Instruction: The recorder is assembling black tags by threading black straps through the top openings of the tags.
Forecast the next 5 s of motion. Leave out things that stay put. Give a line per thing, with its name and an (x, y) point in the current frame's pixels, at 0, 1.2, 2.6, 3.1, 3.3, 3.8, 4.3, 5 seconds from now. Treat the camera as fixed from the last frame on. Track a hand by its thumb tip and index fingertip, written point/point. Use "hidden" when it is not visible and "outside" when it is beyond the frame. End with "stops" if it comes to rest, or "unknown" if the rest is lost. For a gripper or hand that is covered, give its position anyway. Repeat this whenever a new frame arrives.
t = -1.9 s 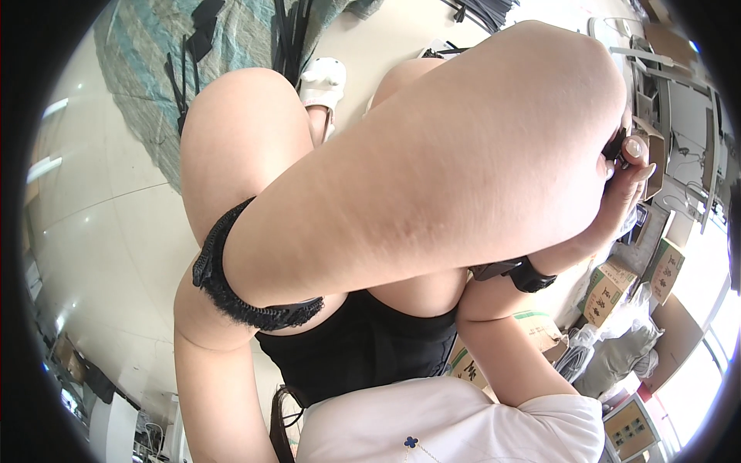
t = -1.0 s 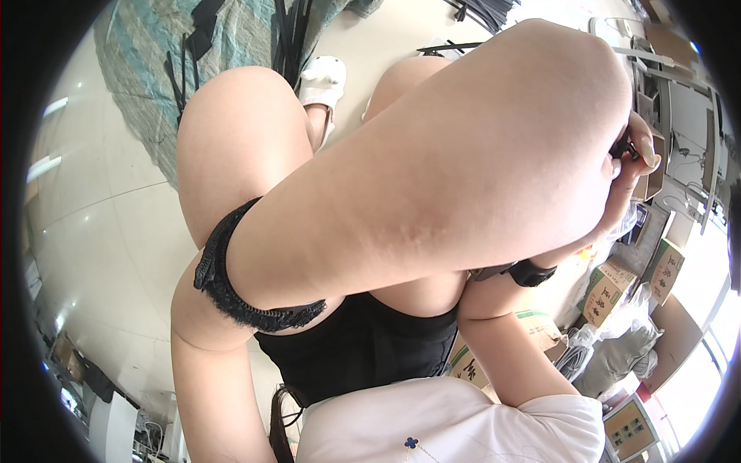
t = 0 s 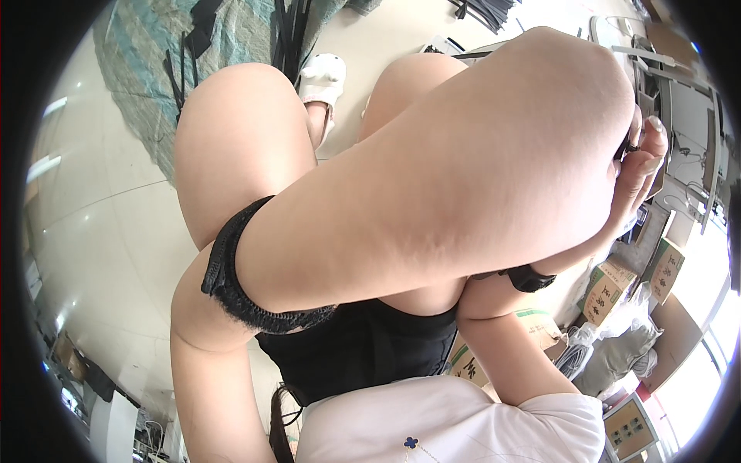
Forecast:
black tag with attached strap: (623, 150) (626, 153) (542, 186) (458, 295) (448, 308) (449, 281) hidden hidden
left hand: (553, 152)/(571, 128) (549, 153)/(565, 128) (515, 133)/(491, 106) (469, 289)/(476, 275) (468, 298)/(471, 282) (456, 282)/(468, 270) (451, 291)/(466, 278) (490, 274)/(506, 260)
right hand: (657, 157)/(643, 134) (654, 166)/(636, 132) (599, 171)/(612, 157) (490, 266)/(511, 284) (476, 273)/(498, 282) (472, 267)/(492, 273) (475, 275)/(495, 281) (487, 272)/(499, 278)

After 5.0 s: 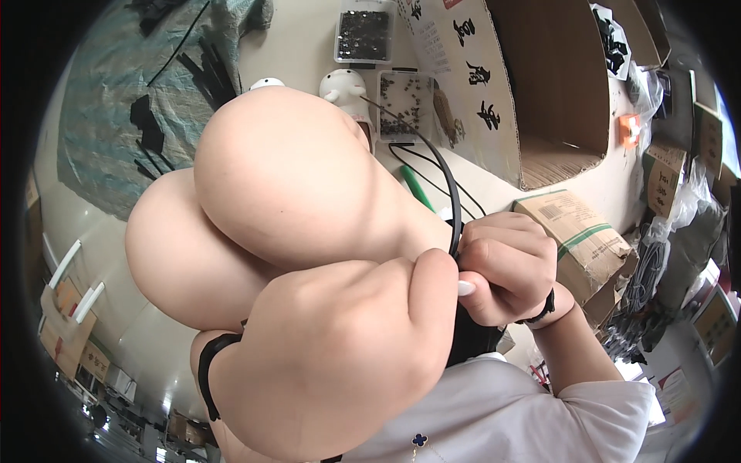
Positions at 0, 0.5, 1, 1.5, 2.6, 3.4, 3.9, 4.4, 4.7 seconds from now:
black tag with attached strap: hidden (110, 216) (184, 194) (183, 191) (194, 205) stops
black rectangular tag: hidden hidden hidden hidden hidden hidden hidden (598, 67) (412, 321)
black strap: hidden hidden hidden hidden hidden (223, 96) (187, 104) (133, 184) (92, 332)
left hand: (416, 295)/(425, 277) (82, 225)/(81, 213) (207, 199)/(181, 199) (188, 187)/(187, 196) (235, 110)/(221, 118) (230, 110)/(225, 121) (196, 126)/(200, 143) (124, 190)/(136, 191) (126, 403)/(145, 380)
right hand: (429, 281)/(466, 271) (501, 114)/(503, 141) (561, 72)/(559, 85) (544, 81)/(542, 87) (515, 97)/(516, 97) (502, 102)/(503, 100) (509, 83)/(513, 79) (632, 105)/(630, 84) (461, 305)/(454, 305)

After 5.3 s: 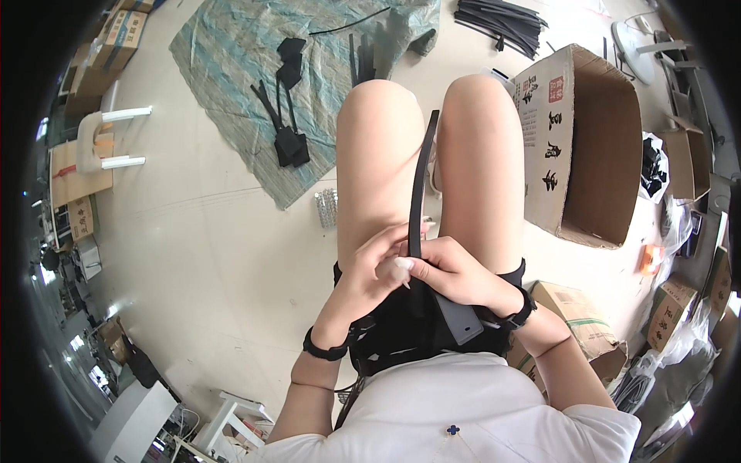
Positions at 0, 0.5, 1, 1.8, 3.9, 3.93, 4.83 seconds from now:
black rectangular tag: (459, 317) (475, 337) (478, 320) (514, 274) (480, 309) (479, 306) (488, 234)
black strap: (419, 185) (361, 209) (352, 202) (455, 141) (365, 178) (381, 179) (562, 296)
black strap: hidden hidden (336, 181) (353, 153) (374, 166) stops
left hand: (415, 262)/(420, 227) (354, 190)/(380, 208) (292, 134)/(309, 158) (264, 94)/(288, 109) (374, 211)/(382, 230) (388, 219)/(393, 237) (443, 254)/(462, 228)
right hand: (402, 263)/(403, 271) (414, 307)/(427, 310) (433, 267)/(433, 267) (484, 195)/(474, 209) (456, 235)/(445, 217) (464, 227)/(453, 203) (597, 216)/(560, 159)

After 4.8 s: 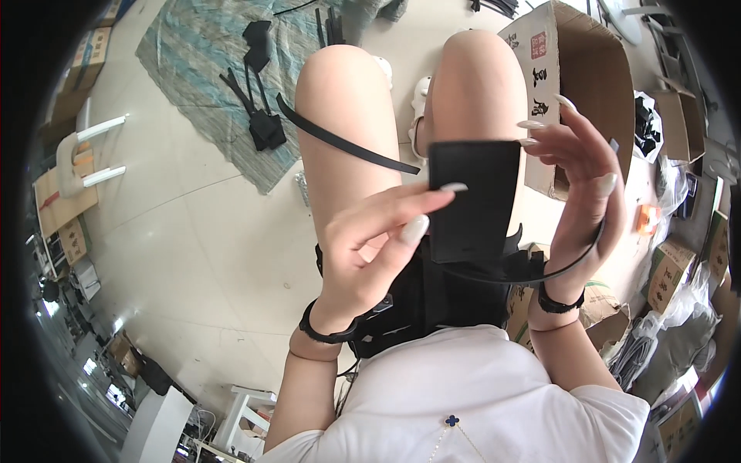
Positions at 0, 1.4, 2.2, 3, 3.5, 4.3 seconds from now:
black rectangular tag: (471, 201) (434, 211) (301, 185) (444, 249) (462, 261) (462, 241)
black strap: (562, 269) (483, 178) (422, 199) (619, 200) (547, 192) (598, 307)
left hand: (422, 228)/(441, 195) (439, 230)/(428, 185) (318, 196)/(302, 166) (441, 261)/(453, 237) (452, 264)/(449, 248) (451, 255)/(457, 215)
right hand: (599, 175)/(549, 112) (475, 228)/(494, 232) (441, 245)/(441, 246) (590, 191)/(608, 208) (481, 232)/(477, 222) (489, 256)/(500, 229)

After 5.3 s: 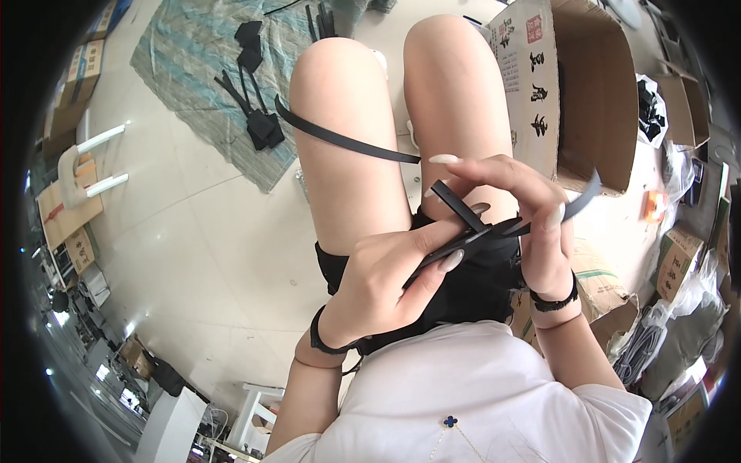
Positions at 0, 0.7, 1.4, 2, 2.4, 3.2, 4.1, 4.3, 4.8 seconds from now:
black rectangular tag: (452, 249) (448, 242) (444, 248) (447, 236) (444, 223) (456, 233) (450, 233) (446, 233) (463, 220)
black strap: (550, 215) (584, 223) (556, 157) (517, 142) (529, 127) (476, 133) (473, 122) (469, 122) (505, 131)
left hand: (441, 252)/(452, 220) (441, 250)/(445, 216) (460, 255)/(460, 226) (463, 222)/(461, 207) (462, 200)/(462, 192) (465, 208)/(469, 201) (463, 202)/(456, 187) (459, 199)/(452, 177) (452, 210)/(457, 192)
right hand: (547, 200)/(458, 169) (533, 268)/(456, 174) (485, 161)/(466, 172) (468, 175)/(455, 157) (461, 158)/(461, 141) (478, 163)/(459, 172) (465, 161)/(455, 169) (461, 156)/(451, 165) (486, 187)/(472, 183)

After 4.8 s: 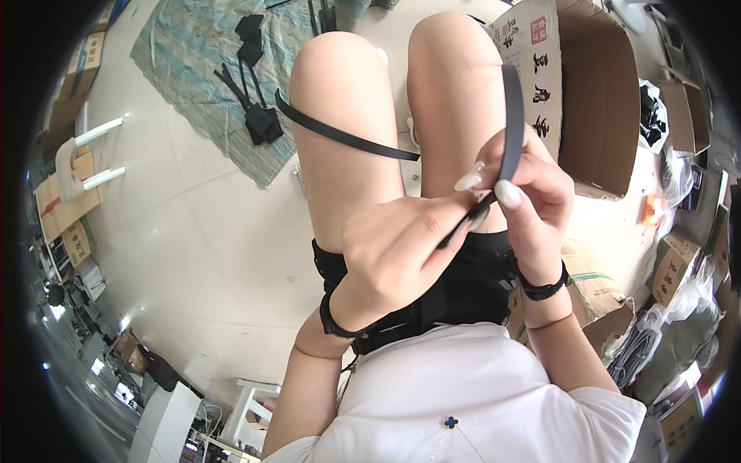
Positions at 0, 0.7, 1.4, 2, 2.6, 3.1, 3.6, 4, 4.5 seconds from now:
black rectangular tag: (465, 222) (412, 234) (471, 268) (457, 249) (456, 250) (453, 247) (458, 246) (456, 252) (456, 253)
black strap: (513, 133) (636, 162) (561, 284) (565, 166) (523, 142) (530, 159) (542, 149) (527, 152) (524, 137)
left hand: (455, 212)/(461, 193) (472, 252)/(484, 245) (459, 251)/(472, 238) (467, 226)/(467, 206) (467, 223)/(467, 203) (464, 218)/(461, 198) (462, 221)/(467, 198) (467, 220)/(464, 204) (470, 223)/(466, 207)
right hand: (491, 190)/(477, 185) (555, 310)/(554, 314) (510, 291)/(518, 280) (507, 193)/(510, 179) (505, 189)/(492, 166) (501, 210)/(497, 157) (503, 198)/(499, 167) (511, 181)/(507, 158) (492, 178)/(499, 160)

